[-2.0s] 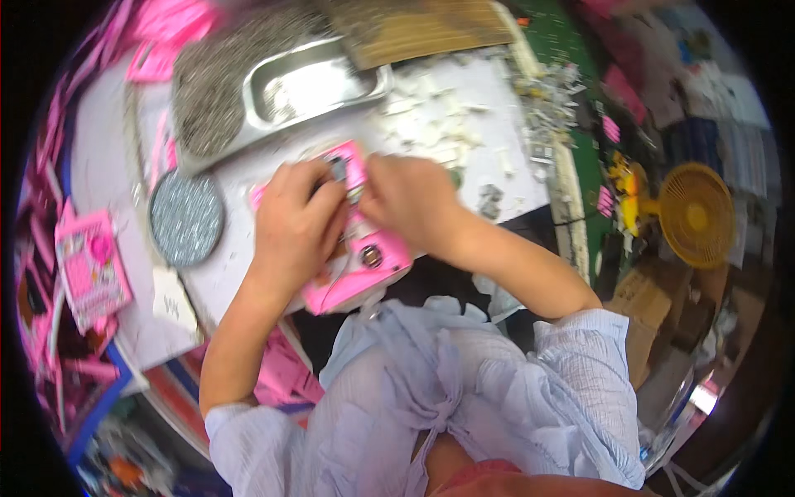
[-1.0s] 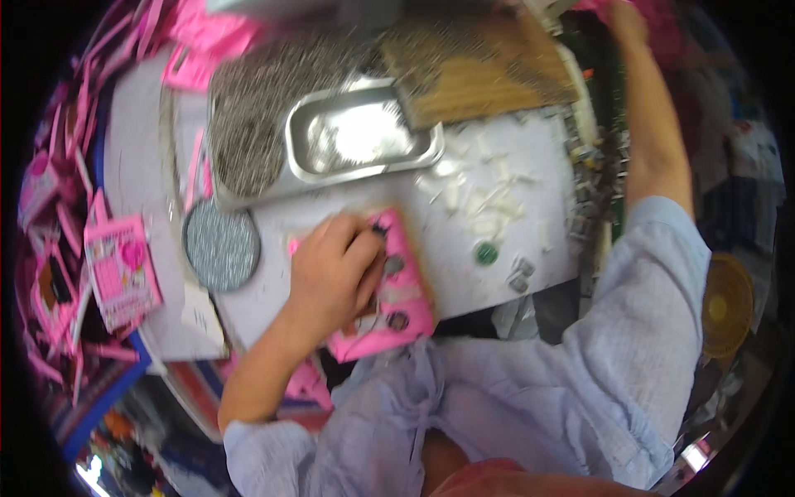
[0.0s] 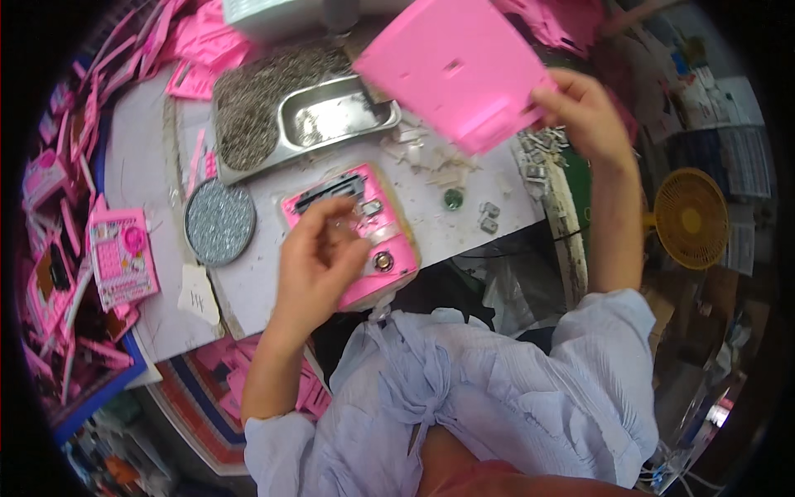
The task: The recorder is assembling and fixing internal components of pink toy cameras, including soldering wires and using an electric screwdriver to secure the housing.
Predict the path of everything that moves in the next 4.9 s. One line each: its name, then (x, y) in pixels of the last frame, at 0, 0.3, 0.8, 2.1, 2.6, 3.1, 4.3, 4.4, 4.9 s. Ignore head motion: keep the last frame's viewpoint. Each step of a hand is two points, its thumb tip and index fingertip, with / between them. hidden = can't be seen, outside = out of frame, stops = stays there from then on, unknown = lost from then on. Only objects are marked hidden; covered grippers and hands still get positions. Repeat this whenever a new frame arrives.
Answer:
pink plastic back cover: (455, 70) (345, 175) (343, 190) (355, 233) (358, 229) (356, 234) stops
pink toy panel with keypad and stickers: (122, 256) (122, 256) (122, 256) (122, 256) (122, 256) (122, 256) (151, 224) (150, 206) (150, 206)
pink toy housing with circuit board: hidden hidden hidden hidden hidden hidden (120, 270) (142, 278) (142, 278)
left hand: (352, 241)/(335, 203) (280, 174)/(262, 109) (333, 230)/(286, 184) (340, 291)/(312, 246) (336, 294)/(313, 248) (326, 264)/(323, 240) (198, 228)/(194, 233) (201, 229)/(195, 237) (212, 228)/(207, 225)
right hand: (535, 92)/(520, 87) (402, 119)/(387, 113) (407, 223)/(413, 157) (414, 257)/(381, 220) (414, 256)/(386, 218) (413, 241)/(385, 220) (221, 193)/(221, 181) (222, 186)/(228, 175) (307, 147)/(312, 142)

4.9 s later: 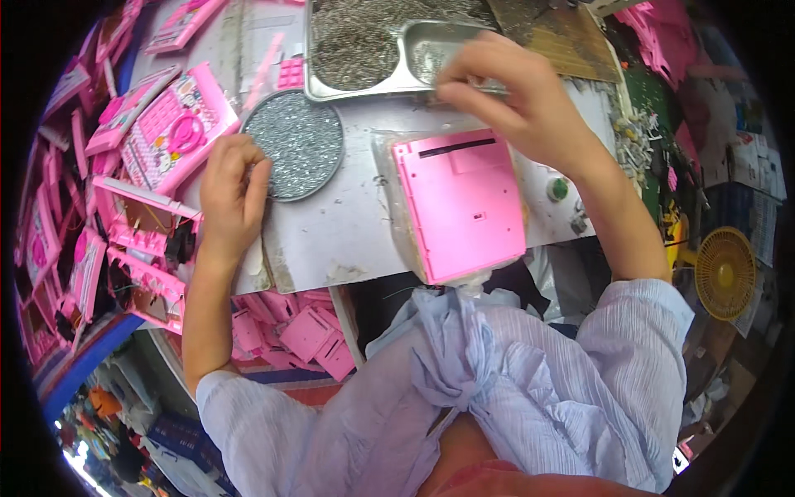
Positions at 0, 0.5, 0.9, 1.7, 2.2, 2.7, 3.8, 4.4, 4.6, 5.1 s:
grey electric screwdriver: hidden hidden hidden hidden hidden hidden (558, 44) (693, 279) stops
left hand: (265, 162)/(260, 157) (282, 151)/(280, 148) (407, 185)/(392, 182) (404, 225)/(394, 217) (491, 196)/(486, 191) (306, 161)/(294, 157) (288, 145)/(281, 144) (482, 259)/(486, 249) (492, 265)/(494, 254) (483, 258)/(484, 251)
right hand: (447, 89)/(451, 85) (486, 131)/(483, 126) (506, 122)/(499, 108) (300, 126)/(301, 120) (280, 106)/(280, 95) (508, 230)/(515, 218) (617, 15)/outside (682, 338)/(681, 280) (680, 346)/(681, 291) (678, 347)/(679, 293)

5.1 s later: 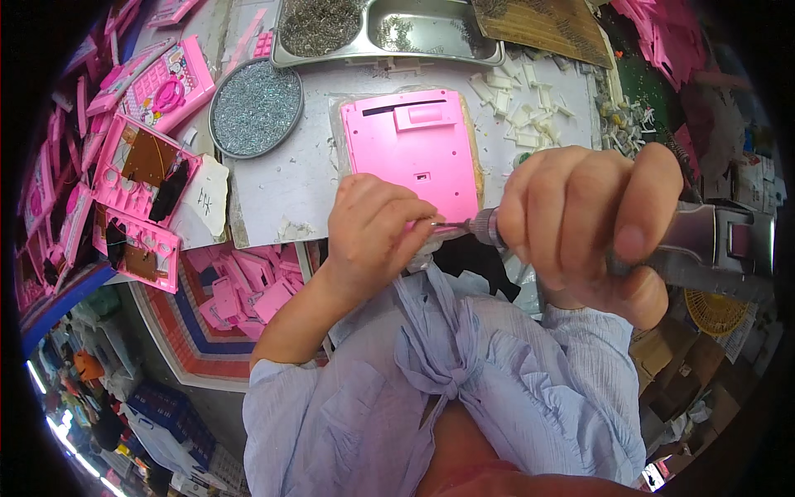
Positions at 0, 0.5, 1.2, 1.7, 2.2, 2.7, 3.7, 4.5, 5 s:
pink plastic back cover: (411, 158) (414, 163) (407, 160) (408, 155) (401, 158) (396, 155) (399, 163) (384, 162) (384, 162)
grey electric screwdriver: (665, 239) (623, 265) (588, 247) (616, 85) (573, 32) (521, 110) (427, 38) (411, 150) (433, 191)
left hand: (430, 221)/(426, 211) (418, 192)/(412, 186) (421, 197)/(415, 189) (420, 200)/(411, 198) (421, 201)/(414, 193) (398, 201)/(393, 193) (400, 213)/(383, 215) (379, 203)/(367, 190) (270, 109)/(259, 111)
right hand: (636, 319)/(635, 240) (531, 270)/(541, 239) (486, 240)/(511, 222) (498, 86)/(518, 95) (523, 61)/(498, 40) (509, 205)/(466, 153) (311, 107)/(350, 88) (354, 220)/(364, 161) (354, 252)/(358, 199)

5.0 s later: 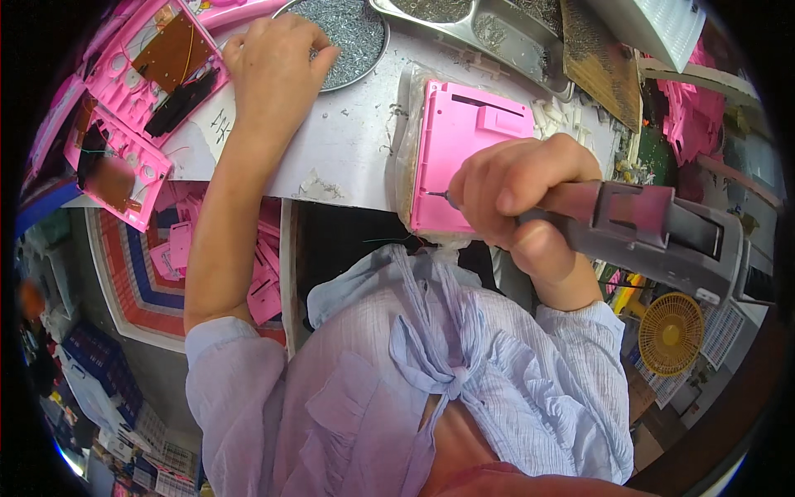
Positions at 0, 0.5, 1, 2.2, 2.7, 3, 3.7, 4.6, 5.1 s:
pink plastic back cover: (472, 158) (472, 158) (472, 158) (475, 154) (469, 158) (470, 162) (239, 264) hidden hidden
grey electric screwdriver: (615, 226) (585, 253) (637, 262) (624, 186) (596, 253) (645, 212) (631, 160) hidden hidden
pink toy housing with circuit board: (116, 168) (116, 168) (116, 168) (116, 168) (116, 168) (116, 168) (116, 168) (424, 155) (445, 160)
left hand: (333, 49)/(319, 47) (397, 144)/(384, 139) (426, 222)/(431, 211) (470, 190)/(495, 168) (470, 189)/(497, 167) (482, 127)/(491, 89) (136, 224)/(155, 199) (341, 208)/(354, 172) (398, 191)/(405, 136)
right hand: (517, 248)/(509, 194) (433, 240)/(455, 211) (605, 345)/(575, 267) (623, 171)/(615, 153) (572, 220)/(576, 210) (697, 273)/(684, 237) (698, 211)/(682, 183) (554, 205)/(496, 129) (504, 157)/(512, 144)

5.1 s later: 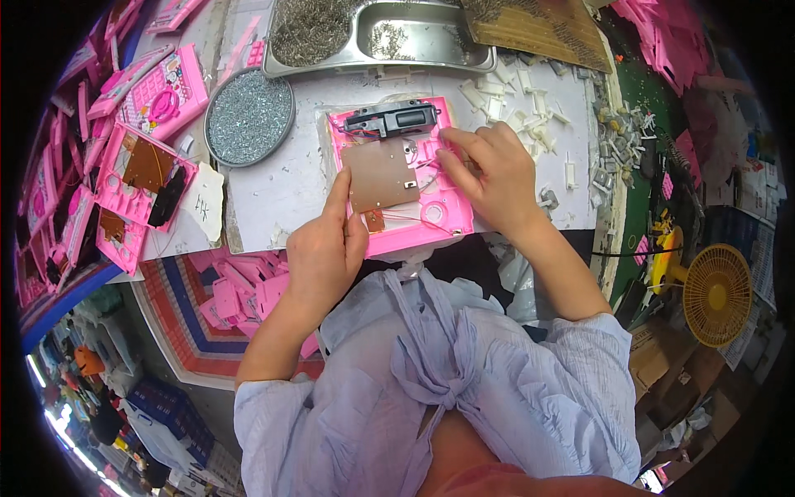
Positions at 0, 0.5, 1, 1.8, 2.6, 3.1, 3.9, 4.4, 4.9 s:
left hand: (354, 220)/(341, 170) (365, 219)/(352, 170) (367, 220)/(352, 168) (370, 222)/(355, 170) (347, 252)/(345, 243) (371, 268)/(367, 247) (372, 268)/(380, 252) (373, 260)/(382, 242) (370, 260)/(376, 240)
right hand: (445, 155)/(449, 138) (418, 155)/(426, 144) (416, 156)/(420, 149) (429, 181)/(416, 157) (401, 249)/(389, 214) (385, 258)/(378, 237) unknown

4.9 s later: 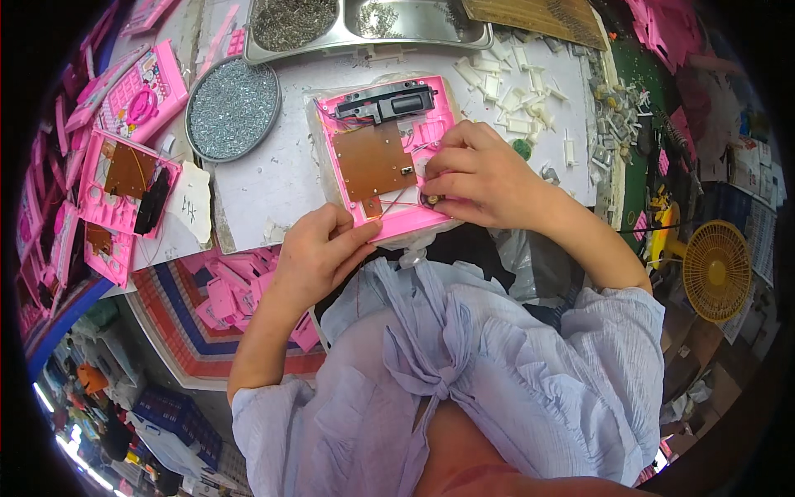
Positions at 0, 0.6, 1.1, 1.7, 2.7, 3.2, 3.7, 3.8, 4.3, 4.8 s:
small white plastic latch: hidden (503, 95) (573, 100) (551, 97) (466, 185) (441, 167) (428, 164) (434, 165) (438, 165) (426, 172)
left hand: (369, 249)/(375, 227) (368, 250)/(387, 214) (378, 36)/(374, 29) (395, 14)/(401, 7) (412, 213)/(415, 192) (397, 198)/(399, 181) stops
right hand: (443, 205)/(431, 189) (507, 102)/(508, 91) (580, 108)/(574, 93) (556, 104)/(552, 87) (483, 203)/(474, 176) (463, 175)/(460, 155) (459, 184)/(443, 163) (456, 178)/(455, 165) (463, 175)/(455, 155) (444, 182)/(436, 162)

